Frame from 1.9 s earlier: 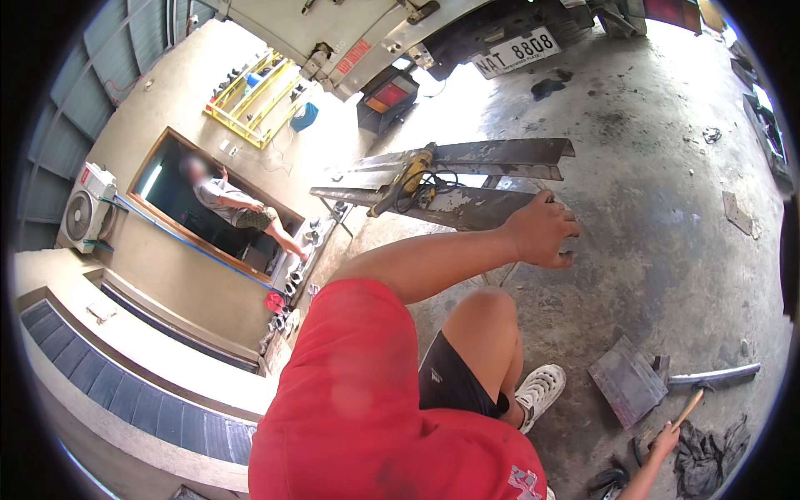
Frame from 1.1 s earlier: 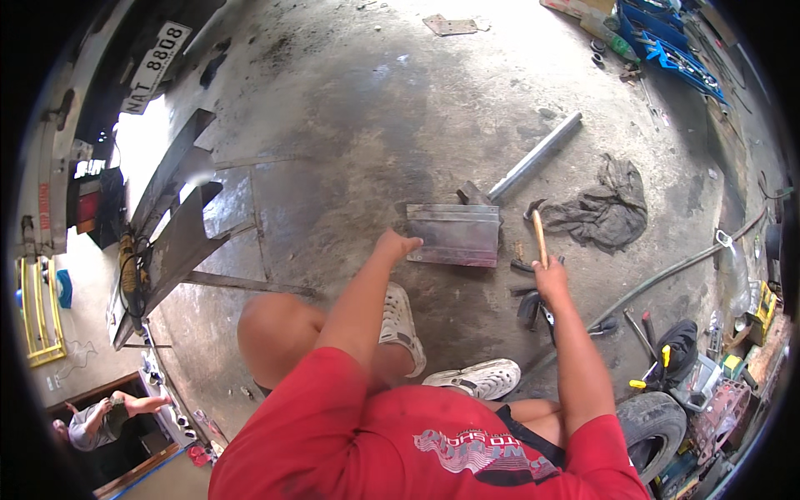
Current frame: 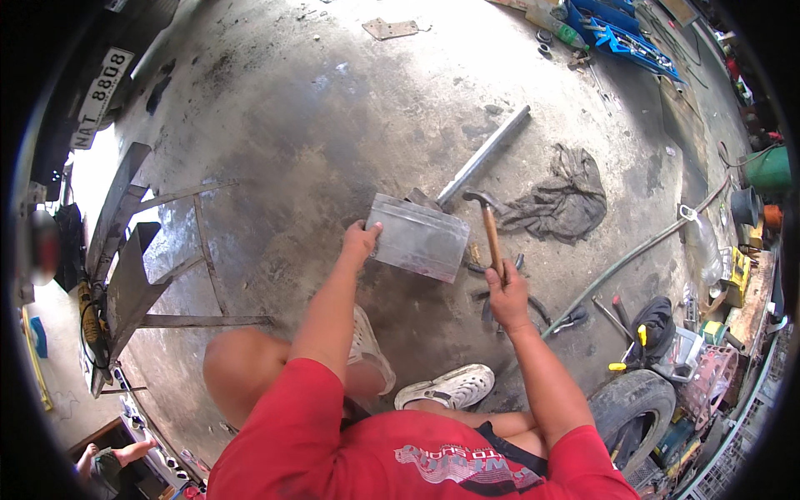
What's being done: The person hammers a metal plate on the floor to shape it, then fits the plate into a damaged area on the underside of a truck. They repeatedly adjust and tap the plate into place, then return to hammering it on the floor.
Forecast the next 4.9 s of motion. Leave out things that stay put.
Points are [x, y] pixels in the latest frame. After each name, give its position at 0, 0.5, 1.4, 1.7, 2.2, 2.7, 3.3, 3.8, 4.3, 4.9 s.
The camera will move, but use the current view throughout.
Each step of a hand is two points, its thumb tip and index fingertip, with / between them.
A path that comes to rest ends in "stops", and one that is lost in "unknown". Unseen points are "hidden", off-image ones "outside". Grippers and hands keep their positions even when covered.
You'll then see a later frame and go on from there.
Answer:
rectangular ribbed metal plate: [418, 237] [404, 231] [400, 235] [395, 238] [401, 238] [393, 241] [408, 243] [405, 243] [415, 243] [402, 245]
wooden-handled hammer: [491, 234] [463, 236] [455, 236] [448, 228] [456, 245] [472, 230] [466, 239] [452, 227] [452, 246] [445, 246]
left hand: [382, 224]/[368, 222] [384, 232]/[356, 230] [379, 242]/[353, 248] [373, 244]/[348, 251] [378, 247]/[352, 253] [370, 248]/[341, 251] [384, 246]/[352, 247] [386, 246]/[357, 249] [393, 245]/[364, 245] [380, 248]/[351, 249]
right hand: [489, 269]/[497, 271] [469, 272]/[480, 269] [462, 268]/[472, 260] [459, 262]/[466, 257] [467, 265]/[478, 263] [478, 263]/[488, 260] [472, 264]/[483, 263] [455, 261]/[467, 257] [464, 270]/[474, 268] [461, 271]/[471, 269]

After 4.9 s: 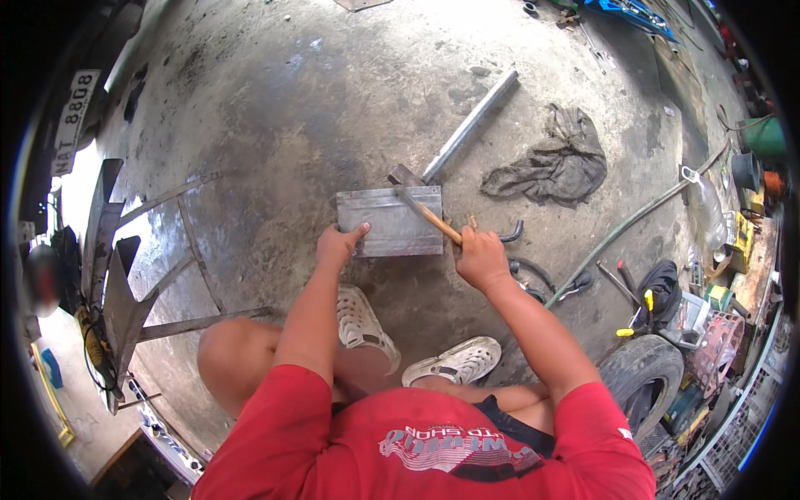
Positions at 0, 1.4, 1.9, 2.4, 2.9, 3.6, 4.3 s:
rectangular ribbed metal plate: [390, 221] [394, 216] [394, 193] [396, 181] [409, 213] stops
wooden-handled hammer: [434, 219] [503, 168] [472, 194] [479, 166] [478, 172] [446, 206] [448, 210]
left hand: [367, 227]/[339, 232] [376, 270]/[400, 241] [387, 244]/[403, 219] [368, 217]/[368, 193] [367, 217]/[360, 216] [371, 216]/[352, 217] [365, 215]/[346, 215]
right hand: [454, 243]/[464, 240] [495, 194]/[500, 205] [472, 222]/[482, 229] [476, 200]/[485, 207] [476, 210]/[486, 213] [459, 236]/[469, 230] [467, 240]/[475, 234]

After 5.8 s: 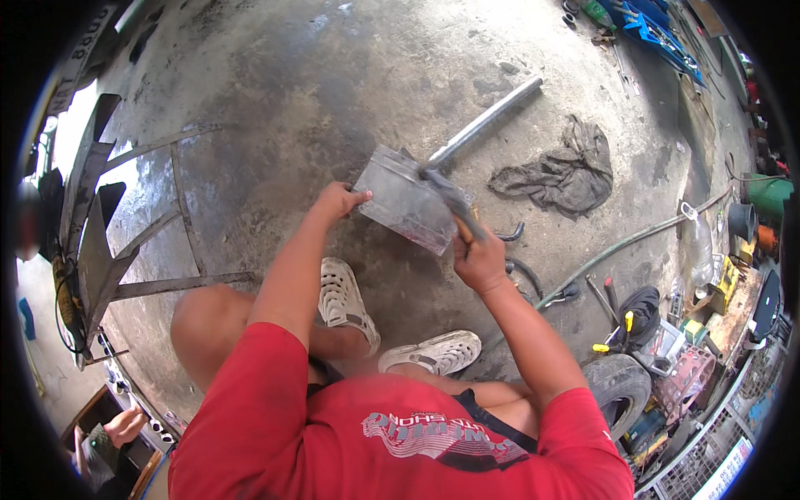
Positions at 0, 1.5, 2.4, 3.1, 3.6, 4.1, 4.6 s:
rectangular ribbed metal plate: [411, 200] [415, 203] [431, 203] [432, 202] [439, 200] [436, 219] [442, 225]
wooden-handled hammer: [458, 210] [442, 202] [441, 191] [434, 195] [451, 209] [473, 190] [448, 205]
left hand: [372, 195]/[351, 192] [379, 197]/[354, 192] [397, 205]/[371, 204] [400, 204]/[383, 210] [397, 207]/[383, 211] [406, 204]/[398, 209] [406, 204]/[395, 212]
right hand: [456, 237]/[469, 232] [443, 232]/[455, 227] [445, 226]/[459, 223] [443, 229]/[454, 224] [453, 235]/[467, 233] [458, 224]/[473, 222] [453, 231]/[464, 228]

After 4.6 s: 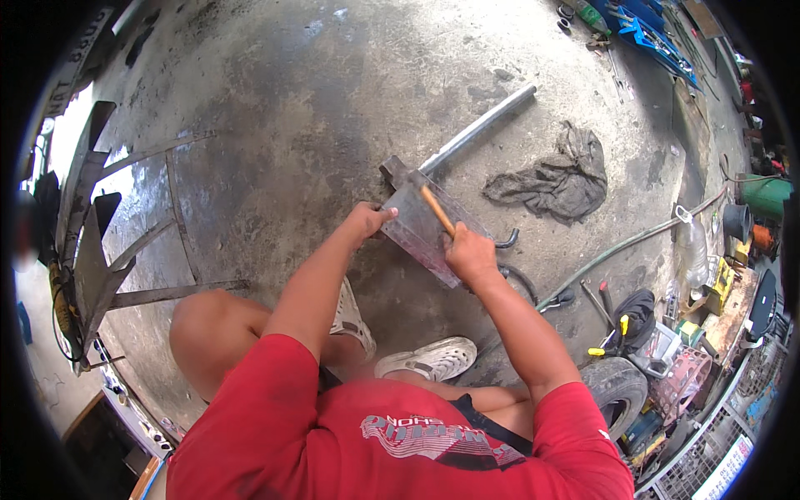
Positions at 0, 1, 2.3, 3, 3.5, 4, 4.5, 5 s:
rectangular ribbed metal plate: [432, 230] [389, 185] [359, 208] [361, 210] [360, 211] [363, 216] stops
wooden-handled hammer: [438, 210] [504, 164] [435, 185] [414, 194] [413, 202] [419, 188] [425, 206] [416, 195]
left hand: [396, 210]/[385, 218] [393, 238]/[404, 214] [336, 208]/[311, 215] [334, 213]/[309, 223] [337, 215]/[314, 226] [335, 220]/[311, 227] [334, 220]/[310, 224] [342, 214]/[315, 216]
right hand: [443, 237]/[454, 232] [495, 185]/[491, 196] [437, 225]/[450, 221] [424, 232]/[439, 231] [426, 223]/[440, 220] [430, 223]/[442, 222] [436, 230]/[447, 226] [426, 229]/[437, 223]

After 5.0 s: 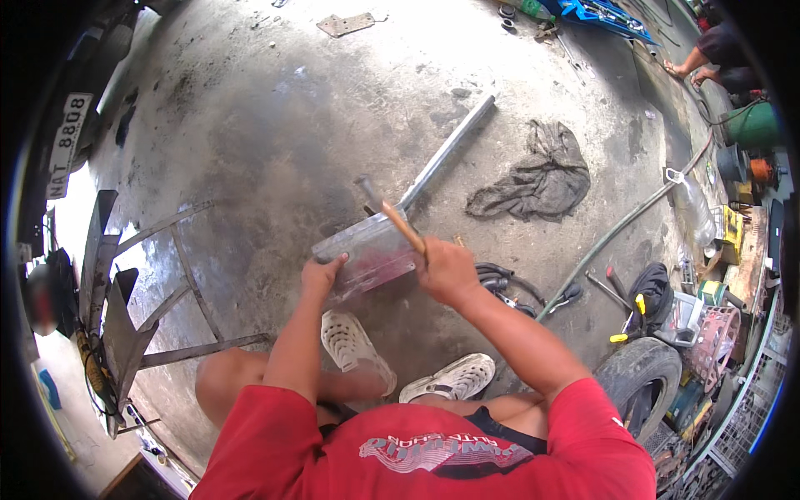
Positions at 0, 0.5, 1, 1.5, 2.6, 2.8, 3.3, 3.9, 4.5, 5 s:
rectangular ribbed metal plate: [369, 255] [377, 250] [370, 255] [370, 251] [376, 246] [375, 247] [381, 242] [391, 245] [382, 257] [386, 244]
wooden-handled hammer: [405, 229] [421, 244] [418, 238] [409, 231] [425, 253] [412, 254] [416, 233] [409, 232] [425, 246] [419, 241]
left hand: [345, 257]/[321, 263] [350, 254]/[325, 258] [346, 256]/[321, 260] [347, 254]/[325, 258] [353, 248]/[329, 254] [349, 249]/[325, 253] [358, 246]/[335, 251] [368, 248]/[347, 248] [361, 260]/[336, 260] [361, 246]/[340, 246]
right hand: [419, 259]/[429, 251] [427, 265]/[440, 260] [429, 262]/[442, 258] [424, 266]/[437, 263] [431, 269]/[445, 264] [426, 273]/[440, 268] [423, 261]/[438, 258] [419, 261]/[433, 257] [430, 271]/[444, 269] [429, 265]/[444, 263]

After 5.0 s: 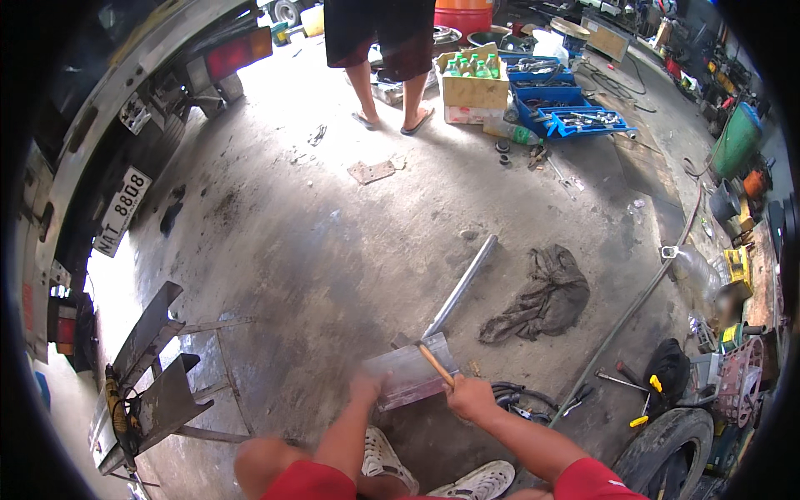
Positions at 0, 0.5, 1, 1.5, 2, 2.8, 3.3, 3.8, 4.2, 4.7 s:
rectangular ribbed metal plate: [410, 371] [420, 367] [424, 370] [430, 368] [432, 369] [434, 372] [437, 370] [436, 371] [428, 368] [432, 360]
wooden-handled hammer: [438, 367] [439, 376] [439, 364] [440, 376] [436, 371] [439, 370] [433, 374] [437, 383] [445, 374] [431, 382]
left hand: [388, 373]/[369, 372] [387, 376]/[376, 378] [393, 374]/[384, 376] [401, 371]/[391, 373] [401, 376]/[389, 378] [403, 376]/[390, 376] [406, 373]/[394, 373] [407, 374]/[396, 374] [396, 372]/[387, 373] [403, 374]/[398, 379]

